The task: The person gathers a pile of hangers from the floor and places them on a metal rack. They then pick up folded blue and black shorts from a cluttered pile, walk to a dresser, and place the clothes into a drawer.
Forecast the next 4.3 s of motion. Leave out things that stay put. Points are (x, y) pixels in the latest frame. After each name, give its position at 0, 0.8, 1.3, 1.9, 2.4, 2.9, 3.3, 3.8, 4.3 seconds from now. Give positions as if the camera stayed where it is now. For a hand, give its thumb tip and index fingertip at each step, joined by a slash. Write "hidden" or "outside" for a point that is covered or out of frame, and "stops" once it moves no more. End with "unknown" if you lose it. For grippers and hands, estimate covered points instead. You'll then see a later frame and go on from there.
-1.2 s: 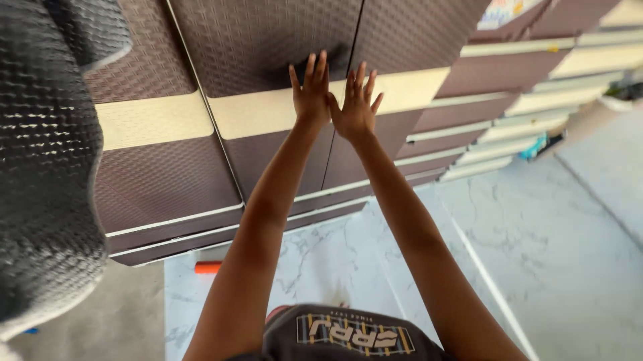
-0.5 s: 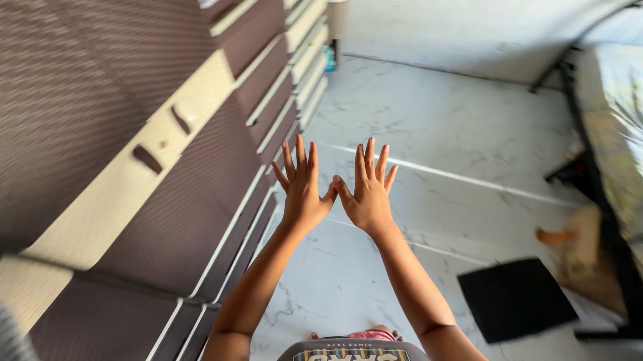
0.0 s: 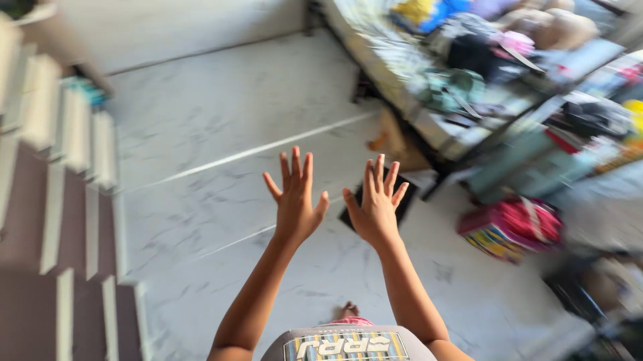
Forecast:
dark gray-black folded shorts: (593, 117) (593, 117) (593, 117) (593, 117) (593, 117) (593, 117) (600, 116) (628, 99) outside
left hand: (325, 193)/(306, 154) (418, 130)/(420, 102) (433, 76)/(440, 54) (508, 81)/(525, 63) (545, 79)/(563, 64) (580, 96)/(595, 85) (572, 116)/(550, 118) (604, 95)/(606, 103) (629, 87)/(629, 94)
right hand: (344, 191)/(372, 162) (456, 149)/(483, 144) (457, 94)/(485, 88) (522, 98)/(554, 97) (564, 95)/(596, 96) (591, 105)/(619, 106) (579, 127)/(600, 119) (594, 109)/(628, 103) outside

